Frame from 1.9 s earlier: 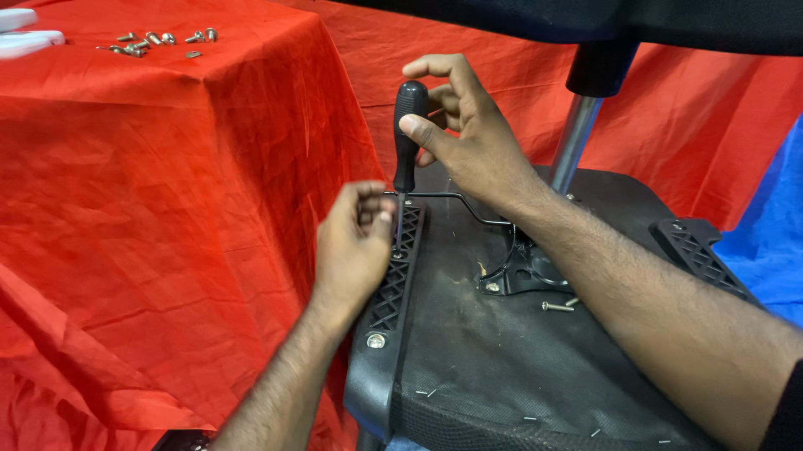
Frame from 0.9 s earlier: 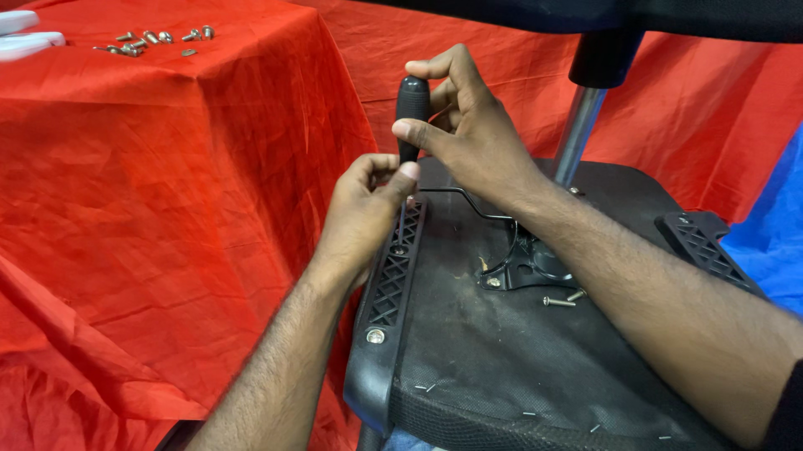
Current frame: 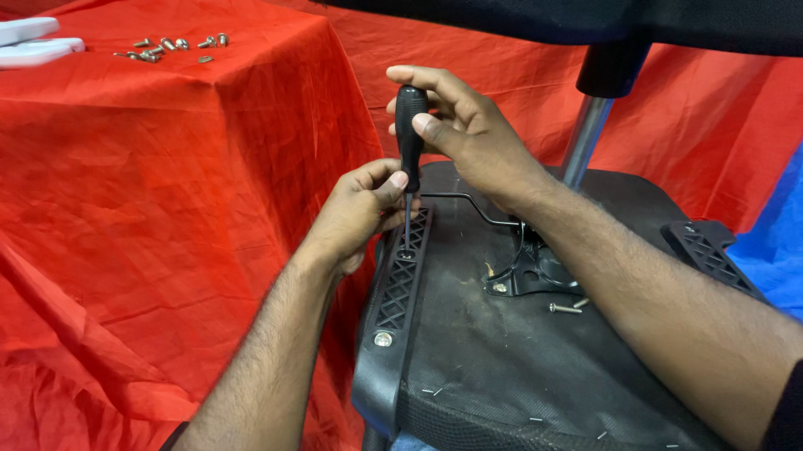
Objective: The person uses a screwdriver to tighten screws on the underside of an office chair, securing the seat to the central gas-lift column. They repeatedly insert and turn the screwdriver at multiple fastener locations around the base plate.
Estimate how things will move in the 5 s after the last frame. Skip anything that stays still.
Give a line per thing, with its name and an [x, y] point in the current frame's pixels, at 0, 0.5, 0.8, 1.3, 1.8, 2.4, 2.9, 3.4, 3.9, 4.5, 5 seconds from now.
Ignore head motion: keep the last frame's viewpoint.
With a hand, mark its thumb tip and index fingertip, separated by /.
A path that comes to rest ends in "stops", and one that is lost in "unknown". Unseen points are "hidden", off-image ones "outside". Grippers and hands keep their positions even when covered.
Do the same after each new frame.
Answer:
black-handled screwdriver: [410, 154] [404, 150] [405, 147] [412, 154] [391, 153] [407, 144] [407, 148] [405, 152] [411, 159] [422, 152] [412, 149]
left hand: [410, 170]/[423, 181] [410, 162]/[416, 177] [406, 161]/[407, 169] [403, 155]/[433, 166] [443, 162]/[433, 163] [459, 157]/[449, 162] [454, 149]/[442, 157] [440, 136]/[438, 143] [433, 150]/[407, 150] [446, 152]/[439, 140] [438, 151]/[426, 144]
right hand: [418, 124]/[400, 76] [414, 119]/[395, 75] [405, 131]/[393, 85] [407, 118]/[401, 75] [391, 125]/[376, 86] [419, 127]/[410, 93] [407, 113]/[404, 92] [400, 120]/[403, 99] [396, 136]/[417, 101] [410, 118]/[434, 87] [407, 117]/[423, 88]

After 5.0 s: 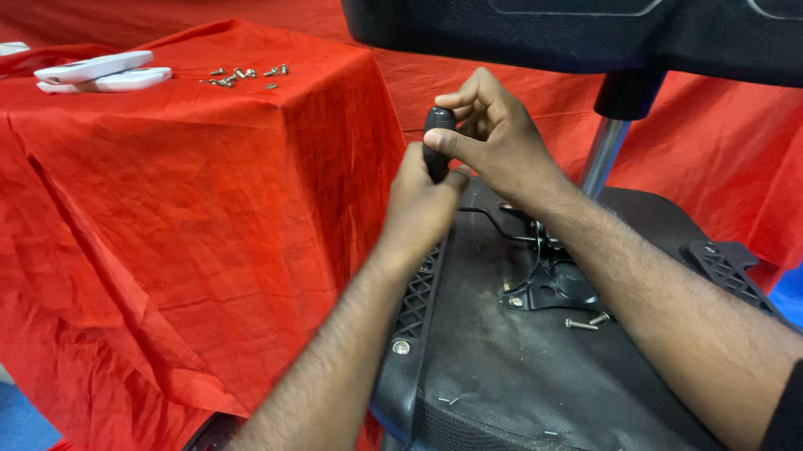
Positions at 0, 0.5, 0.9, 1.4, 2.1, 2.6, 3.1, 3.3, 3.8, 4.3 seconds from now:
left hand: [460, 168]/[449, 161] [469, 170]/[465, 175] [466, 179]/[465, 172] [465, 153]/[457, 160] [475, 159]/[472, 161] [462, 157]/[437, 145] [480, 166]/[466, 163] [465, 164]/[452, 149] [472, 159]/[466, 162] [473, 151]/[473, 147]
right hand: [432, 136]/[448, 111] [448, 143]/[453, 115] [437, 149]/[461, 119] [445, 134]/[447, 109] [451, 141]/[466, 106] [447, 130]/[459, 107] [446, 125]/[441, 105] [432, 129]/[450, 106] [450, 128]/[449, 102] [442, 137]/[447, 107]

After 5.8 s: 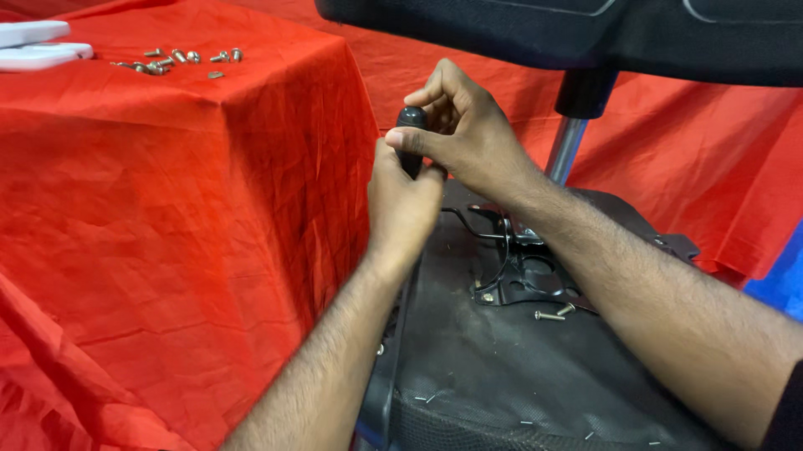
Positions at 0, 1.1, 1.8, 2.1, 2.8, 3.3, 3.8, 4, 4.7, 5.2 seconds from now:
black-handled screwdriver: [412, 163] [399, 158] [397, 154] [416, 166] [397, 174] [398, 169] [405, 168] [408, 166] [400, 164] [403, 173]
left hand: [435, 154]/[416, 144] [438, 159]/[434, 164] [442, 164]/[439, 168] [439, 174]/[406, 162] [421, 157]/[418, 144] [412, 167]/[396, 165] [436, 167]/[420, 153] [434, 157]/[432, 152] [438, 170]/[431, 174] [434, 174]/[432, 169]
right hand: [397, 137]/[419, 114] [413, 141]/[395, 94] [410, 137]/[399, 109] [399, 143]/[417, 111] [393, 145]/[406, 115] [389, 147]/[406, 119] [400, 137]/[416, 112] [404, 128]/[416, 112] [407, 138]/[404, 111] [405, 147]/[414, 118]

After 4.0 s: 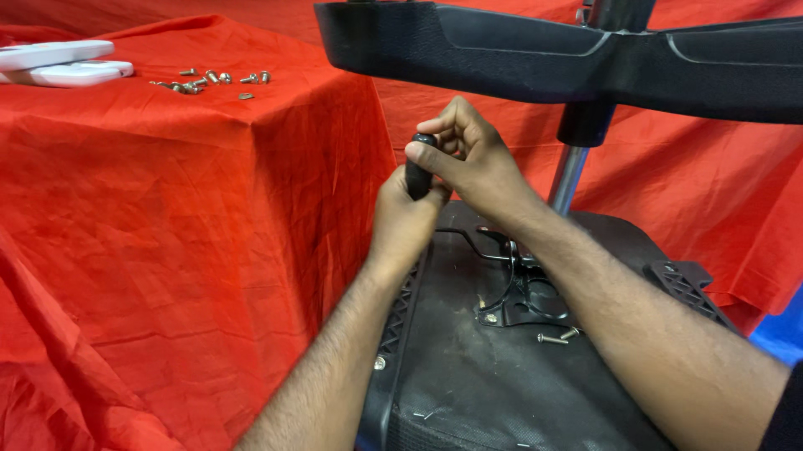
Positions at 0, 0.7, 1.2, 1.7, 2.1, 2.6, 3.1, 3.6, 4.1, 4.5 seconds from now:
left hand: [443, 177]/[441, 172] [446, 189]/[439, 192] [442, 192]/[440, 188] [434, 202]/[420, 191] [447, 199]/[443, 201] [446, 193]/[440, 194] [450, 194]/[438, 199] [447, 181]/[445, 189] [435, 183]/[430, 183] [436, 188]/[430, 182]
right hand: [415, 150]/[427, 136] [418, 160]/[416, 134] [416, 167]/[425, 141] [414, 168]/[434, 140] [414, 159]/[425, 140] [418, 165]/[411, 137] [425, 168]/[415, 143] [423, 161]/[415, 136] [418, 161]/[417, 142] [404, 164]/[405, 136]

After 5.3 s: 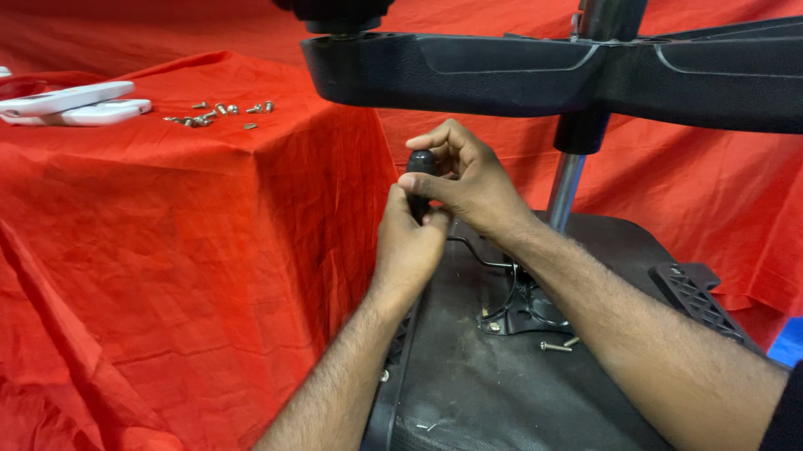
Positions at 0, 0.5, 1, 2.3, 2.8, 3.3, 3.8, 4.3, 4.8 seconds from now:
black-handled screwdriver: [418, 204] [413, 204] [418, 194] [420, 196] [414, 188] [406, 189] [410, 192] [409, 200] [418, 199]
left hand: [434, 202]/[423, 190] [434, 203]/[413, 203] [457, 206]/[454, 208] [449, 199]/[435, 193] [456, 196]/[446, 200] [446, 194]/[441, 200] [442, 185]/[442, 186] [434, 190]/[428, 176] [441, 199]/[424, 193]
right hand: [406, 179]/[414, 150] [407, 175]/[412, 148] [417, 173]/[413, 152] [417, 164]/[426, 145] [422, 165]/[416, 139] [414, 171]/[409, 144] [408, 168]/[415, 139] [402, 174]/[412, 144] [407, 170]/[424, 147]

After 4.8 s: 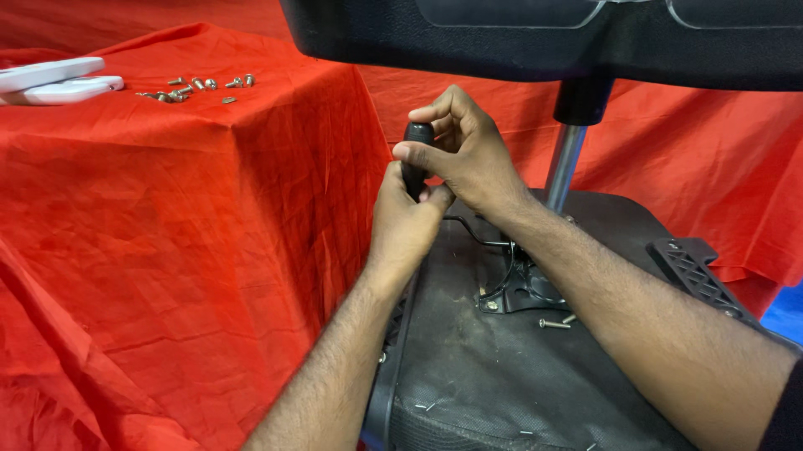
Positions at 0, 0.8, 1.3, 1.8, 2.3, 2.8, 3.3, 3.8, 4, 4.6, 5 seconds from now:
left hand: [437, 179]/[419, 173] [445, 180]/[438, 186] [442, 174]/[438, 171] [432, 185]/[417, 173] [446, 176]/[428, 164] [465, 186]/[446, 194] [441, 180]/[443, 173] [440, 176]/[422, 164] [437, 174]/[430, 171] [442, 174]/[431, 172] [445, 179]/[427, 173]
right hand: [401, 149]/[419, 125] [413, 144]/[405, 119] [406, 147]/[418, 125] [404, 152]/[429, 125] [414, 151]/[433, 124] [435, 142]/[426, 125] [405, 151]/[415, 127] [404, 153]/[431, 125] [413, 143]/[418, 124] [414, 138]/[418, 117] [413, 146]/[419, 121]

